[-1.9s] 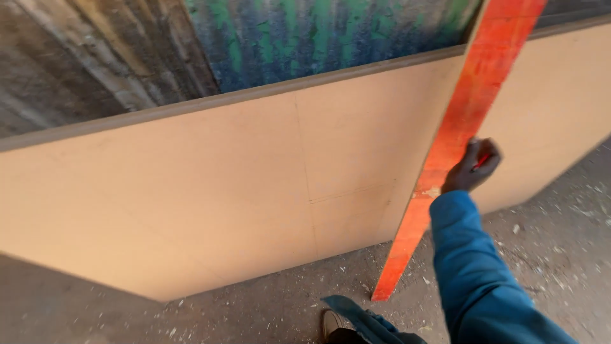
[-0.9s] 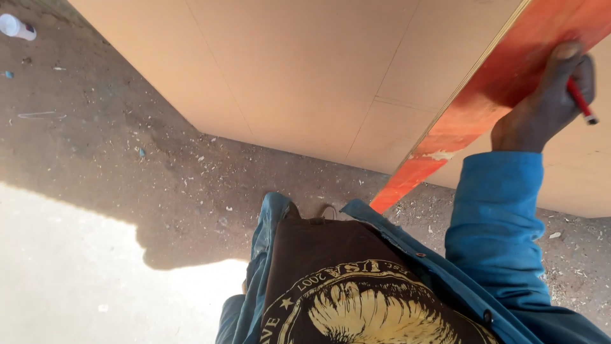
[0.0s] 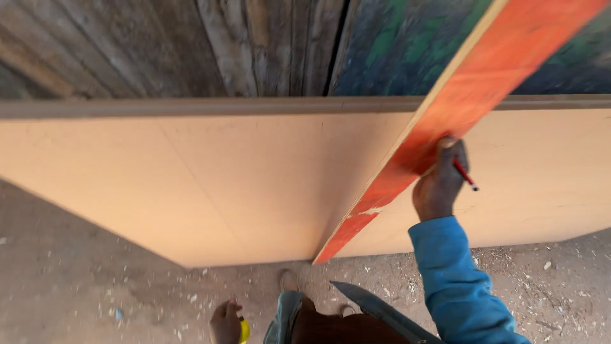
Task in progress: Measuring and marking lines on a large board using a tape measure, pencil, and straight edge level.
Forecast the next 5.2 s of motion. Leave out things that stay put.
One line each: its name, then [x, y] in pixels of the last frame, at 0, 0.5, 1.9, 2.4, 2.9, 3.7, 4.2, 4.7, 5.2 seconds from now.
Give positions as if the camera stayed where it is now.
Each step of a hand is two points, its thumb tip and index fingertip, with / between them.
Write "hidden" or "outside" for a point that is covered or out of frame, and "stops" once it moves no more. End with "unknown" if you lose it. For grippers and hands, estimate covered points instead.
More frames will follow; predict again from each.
long red wooden straight edge: [430, 134] [364, 109] [354, 148] [338, 179] [332, 196] [344, 198] [344, 198] [330, 195] [336, 194]
red pencil: [463, 173] [414, 185] [374, 285] [354, 261] [341, 263] [344, 262] [343, 262] [335, 263] [334, 265]
yellow tape measure: [243, 331] [294, 152] [310, 206] [340, 251] [342, 256] [364, 258] [364, 258] [335, 250] [364, 259]
large tan MDF board: [353, 172] [353, 172] [457, 225] [469, 245] [461, 239] [474, 243] [474, 240] [455, 237] [471, 241]
left hand: [231, 300]/[240, 305] [310, 138]/[298, 111] [339, 181]/[310, 156] [361, 219]/[347, 188] [354, 219]/[349, 205] [371, 219]/[370, 207] [371, 218]/[371, 208] [345, 213]/[336, 200] [372, 221]/[370, 207]
right hand: [446, 139]/[439, 160] [390, 177]/[396, 168] [377, 266]/[357, 262] [374, 239]/[342, 247] [362, 239]/[337, 241] [363, 239]/[341, 244] [363, 240]/[340, 245] [357, 239]/[334, 247] [357, 241]/[334, 241]

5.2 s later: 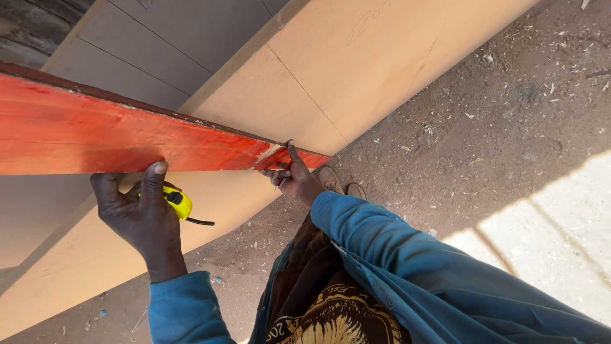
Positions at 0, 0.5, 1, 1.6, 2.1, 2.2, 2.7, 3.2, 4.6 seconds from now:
long red wooden straight edge: [167, 141] [168, 139] [177, 134] [178, 134] [178, 131] [173, 135] [169, 140] [172, 139] [160, 135]
red pencil: [283, 179] [283, 177] [297, 186] [314, 196] [296, 184] [289, 177] [284, 175] [283, 176] [275, 139]
left hand: [161, 162]/[132, 156] [159, 157]/[136, 154] [160, 161]/[139, 162] [160, 160]/[138, 159] [163, 158]/[139, 160] [163, 161]/[137, 164] [156, 162]/[138, 173] [156, 163]/[139, 172] [159, 152]/[135, 157]
right hand: [290, 145]/[271, 158] [290, 143]/[274, 157] [325, 146]/[315, 155] [311, 170]/[303, 177] [294, 152]/[284, 172] [290, 144]/[277, 169] [286, 145]/[272, 157] [284, 145]/[268, 156] [301, 143]/[283, 133]

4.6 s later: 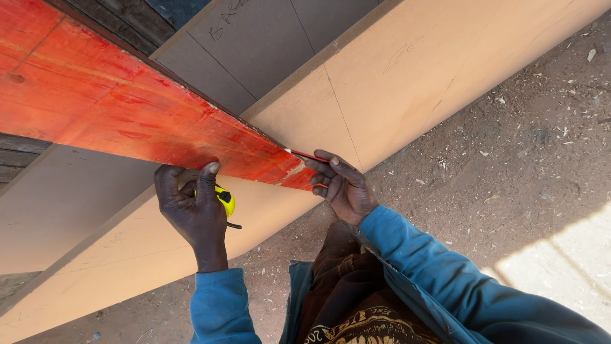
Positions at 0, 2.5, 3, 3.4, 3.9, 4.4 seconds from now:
long red wooden straight edge: [218, 143] hidden hidden hidden [221, 131] [220, 168]
red pencil: [309, 157] [349, 185] [353, 184] [331, 163] [274, 120] [285, 69]
yellow tape measure: [223, 201] hidden hidden hidden [230, 192] [236, 231]
large tan MDF board: [344, 115] hidden hidden hidden [310, 159] [321, 178]
right hand: [334, 162]/[317, 152] [352, 186]/[349, 186] [354, 182]/[351, 184] [340, 163]/[331, 164] [290, 115]/[265, 132] [271, 89]/[268, 85]

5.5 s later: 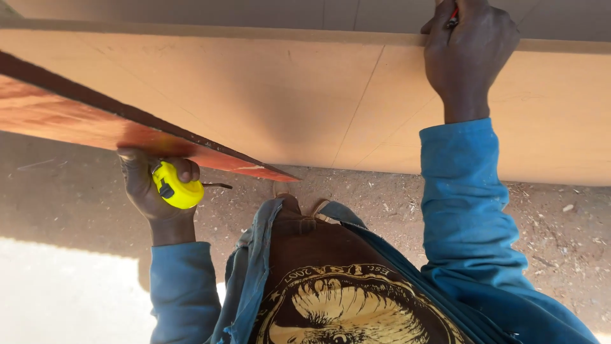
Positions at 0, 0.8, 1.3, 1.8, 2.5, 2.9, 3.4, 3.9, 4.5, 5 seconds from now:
long red wooden straight edge: [134, 132] [215, 76] [245, 34] [245, 31] [246, 26] [244, 19] [249, 37] [245, 46] stops
red pencil: [453, 16] [449, 17] outside outside outside [308, 153] [291, 141] [287, 141] [279, 145] [278, 147]
yellow tape measure: [178, 184] [220, 135] [219, 98] [215, 101] [217, 95] [220, 96] [222, 93] [226, 93] [229, 89] [230, 90]
large tan MDF board: [368, 110] [362, 107] [358, 98] [359, 105] [365, 82] [366, 76] [390, 99] [393, 107] [391, 98] [392, 98]
left hand: [128, 153]/[159, 146] [190, 92]/[193, 72] [239, 46]/[214, 25] [236, 50]/[225, 25] [236, 49]/[228, 38] [236, 59]/[227, 40] [239, 56]/[225, 41] [238, 49]/[228, 38] [237, 43]/[225, 38] [239, 42]/[230, 35]
right hand: [453, 2]/[439, 9] outside/[432, 4] outside outside outside [329, 111]/[304, 136] [312, 119]/[285, 126] [312, 119]/[282, 121] [307, 119]/[291, 133] [308, 119]/[288, 127]

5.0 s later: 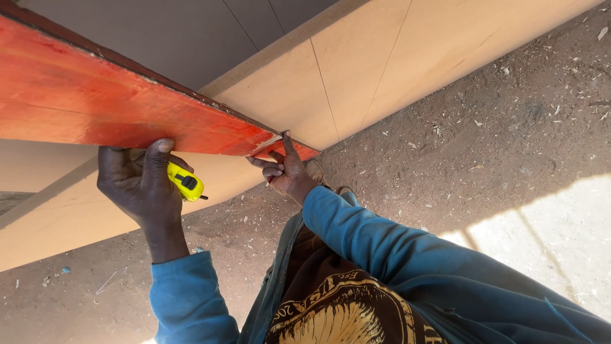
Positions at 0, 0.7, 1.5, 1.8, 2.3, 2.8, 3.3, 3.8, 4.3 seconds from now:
red pencil: [272, 175] [272, 176] [272, 174] [272, 179] [270, 176] [271, 179] [278, 190] [281, 185] [283, 188]
large tan MDF board: [344, 84] [343, 84] [347, 92] [344, 93] [340, 91] [343, 93] [344, 92] [345, 98] [347, 98]
left hand: [164, 134]/[150, 135] [160, 135]/[148, 133] [161, 136]/[147, 133] [162, 137]/[150, 139] [160, 137]/[144, 135] [161, 137]/[146, 137] [165, 140]/[147, 134] [169, 143]/[149, 132] [171, 145]/[149, 131]
right hand: [283, 133]/[269, 151] [282, 134]/[277, 156] [282, 134]/[266, 148] [282, 135]/[263, 146] [285, 134]/[264, 149] [282, 135]/[272, 153] [290, 150]/[273, 162] [289, 153]/[275, 162] [288, 157]/[274, 164]

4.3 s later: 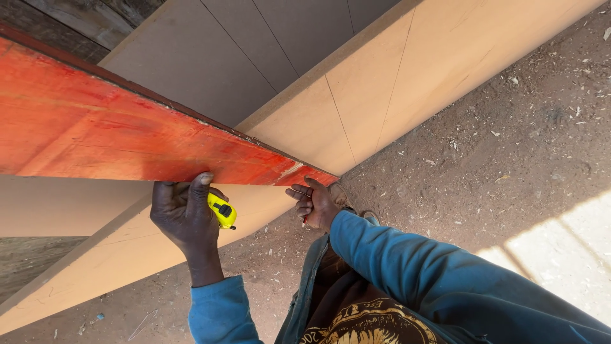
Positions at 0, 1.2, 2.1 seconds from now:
red pencil: [305, 210] [300, 209] [294, 155]
right hand: [307, 180]/[295, 188] [306, 174]/[292, 188] [322, 164]/[305, 150]

